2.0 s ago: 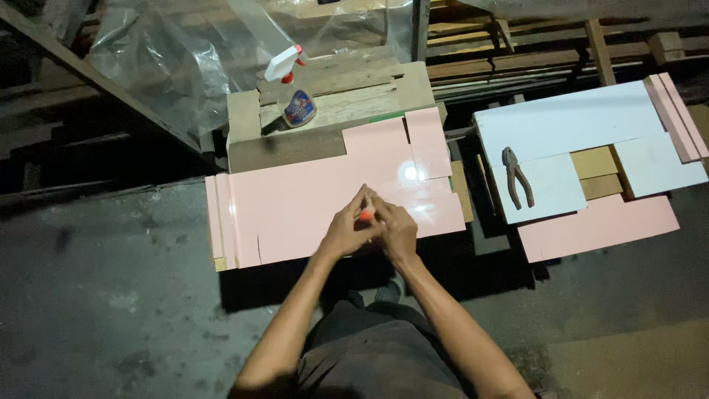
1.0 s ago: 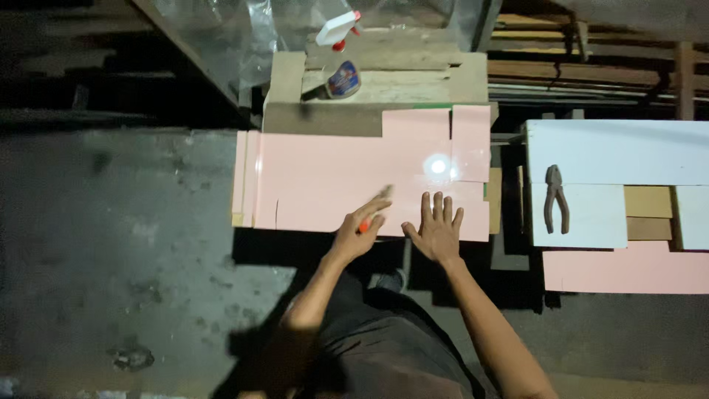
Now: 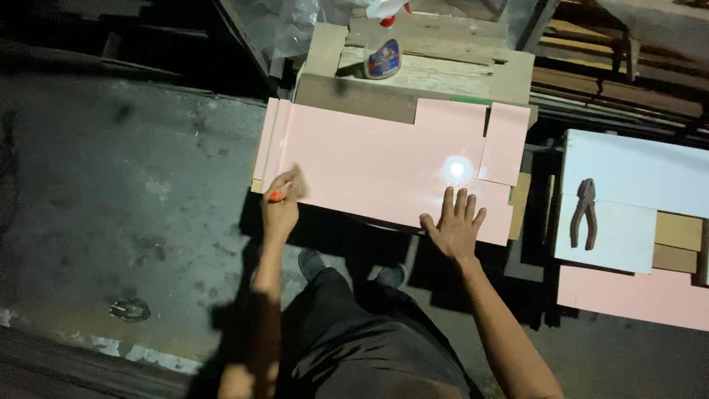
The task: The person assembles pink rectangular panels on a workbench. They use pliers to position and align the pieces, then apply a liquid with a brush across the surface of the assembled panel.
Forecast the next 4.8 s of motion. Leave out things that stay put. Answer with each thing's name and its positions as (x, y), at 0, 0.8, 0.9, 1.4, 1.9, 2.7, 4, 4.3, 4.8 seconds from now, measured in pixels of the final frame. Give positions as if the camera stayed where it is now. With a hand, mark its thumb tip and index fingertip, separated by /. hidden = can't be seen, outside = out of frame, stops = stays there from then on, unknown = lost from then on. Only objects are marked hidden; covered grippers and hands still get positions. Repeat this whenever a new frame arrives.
paintbrush with orange-tipped handle: (287, 186) (291, 170) (309, 177) (297, 167) (303, 136) (342, 135) (375, 116) (430, 137) (329, 97)
left hand: (298, 186)/(300, 173) (298, 168)/(300, 162) (320, 177)/(323, 172) (302, 171)/(300, 159) (311, 143)/(310, 134) (349, 142)/(349, 132) (386, 108)/(393, 102) (431, 129)/(439, 127) (333, 103)/(336, 94)

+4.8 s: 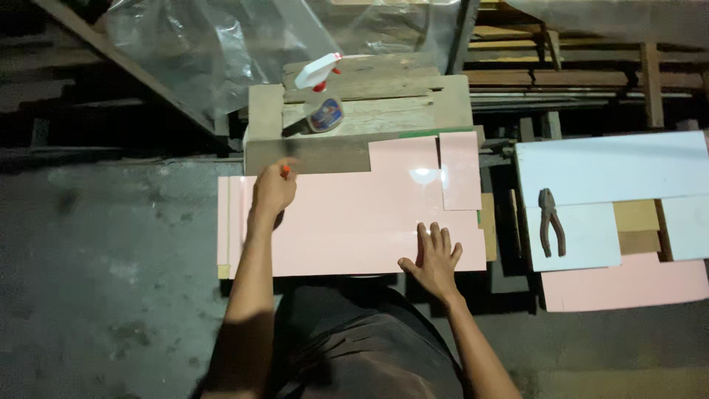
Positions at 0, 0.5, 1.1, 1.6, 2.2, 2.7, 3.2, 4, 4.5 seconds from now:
paintbrush with orange-tipped handle: (287, 167) (250, 182) (312, 160) (258, 144) (268, 145) (196, 148) (218, 213) (251, 169) (354, 163)
left hand: (293, 172)/(293, 162) (256, 179)/(261, 168) (312, 154)/(317, 148) (267, 139)/(269, 136) (270, 145)/(274, 138) (203, 143)/(203, 133) (224, 206)/(223, 203) (231, 248)/(214, 209) (235, 218)/(223, 196)
right hand: (399, 263)/(423, 226) (397, 267)/(421, 231) (394, 267)/(419, 227) (394, 262)/(419, 225) (397, 260)/(422, 224) (400, 265)/(424, 228) (256, 241)/(264, 202) (246, 183)/(250, 179) (337, 164)/(348, 165)

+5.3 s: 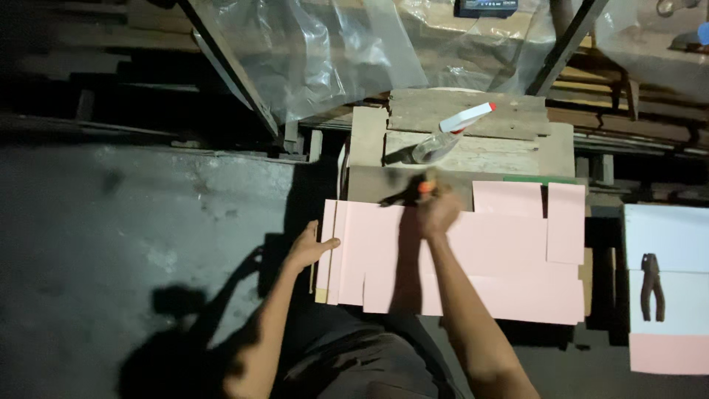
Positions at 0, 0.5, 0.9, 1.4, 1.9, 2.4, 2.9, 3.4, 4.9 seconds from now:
paintbrush with orange-tipped handle: (428, 183) (373, 177) (367, 172) (385, 174) (389, 172) (378, 175) (369, 175) (381, 178) (420, 215)
right hand: (427, 188)/(431, 175) (382, 183)/(385, 182) (364, 176)/(373, 170) (396, 182)/(399, 178) (384, 169)/(393, 175) (377, 174)/(384, 175) (366, 179)/(375, 175) (387, 187)/(391, 181) (419, 213)/(420, 223)

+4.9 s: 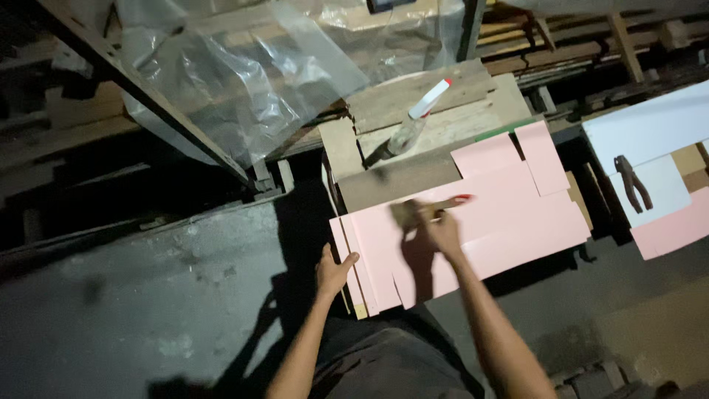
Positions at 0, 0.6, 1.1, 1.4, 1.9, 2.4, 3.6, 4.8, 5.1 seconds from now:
paintbrush with orange-tipped handle: (430, 208) (446, 212) (482, 215) (464, 229) (475, 224) (519, 205) (477, 198) (364, 197) (362, 201)
right hand: (429, 208)/(432, 216) (438, 220)/(441, 203) (469, 225)/(477, 217) (453, 231)/(457, 234) (480, 235)/(475, 219) (512, 215)/(509, 202) (477, 203)/(475, 193) (356, 202)/(353, 195) (355, 205)/(352, 197)

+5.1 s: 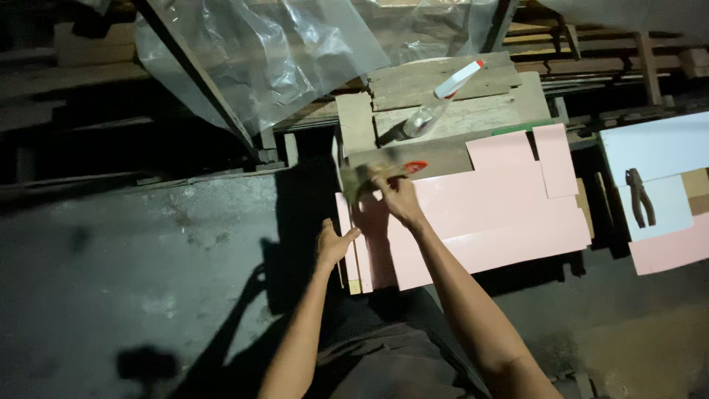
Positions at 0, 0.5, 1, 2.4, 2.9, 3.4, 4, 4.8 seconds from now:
paintbrush with orange-tipped handle: (383, 175) (517, 196) (533, 193) (585, 122) (576, 125) (595, 170) (553, 201) (516, 179)
left hand: (357, 231)/(329, 220) (357, 231)/(334, 221) (380, 219)/(346, 204) (551, 204)/(548, 186) (549, 204)/(545, 187) (552, 203)/(545, 180) (450, 221)/(430, 179) (428, 237)/(419, 192)
right hand: (377, 178)/(373, 171) (500, 195)/(493, 200) (533, 198)/(530, 192) (583, 129)/(574, 125) (581, 133)/(575, 121) (597, 177)/(593, 165) (547, 213)/(545, 196) (517, 180)/(512, 179)

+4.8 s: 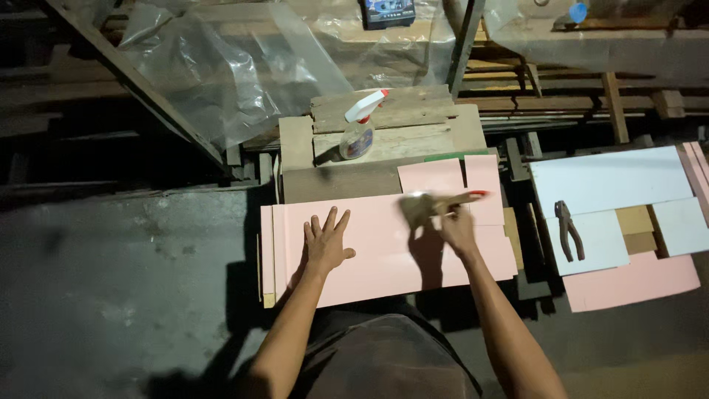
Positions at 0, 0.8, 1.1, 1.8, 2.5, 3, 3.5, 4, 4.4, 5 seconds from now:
paintbrush with orange-tipped handle: (441, 203) (446, 193) (443, 195) (414, 210) (393, 198) (438, 203) (455, 199) (435, 208) (443, 200) (415, 213)
left hand: (354, 256)/(347, 212) (353, 260)/(347, 215) (354, 258)/(344, 214) (358, 253)/(341, 215) (346, 253)/(333, 207) (344, 255)/(330, 214) stops
right hand: (439, 204)/(440, 203) (438, 201)/(437, 196) (434, 207)/(435, 201) (419, 208)/(424, 208) (387, 203)/(389, 203) (435, 208)/(435, 207) (446, 206)/(451, 207) (442, 208)/(442, 208) (442, 204)/(444, 204) (419, 212)/(423, 213)

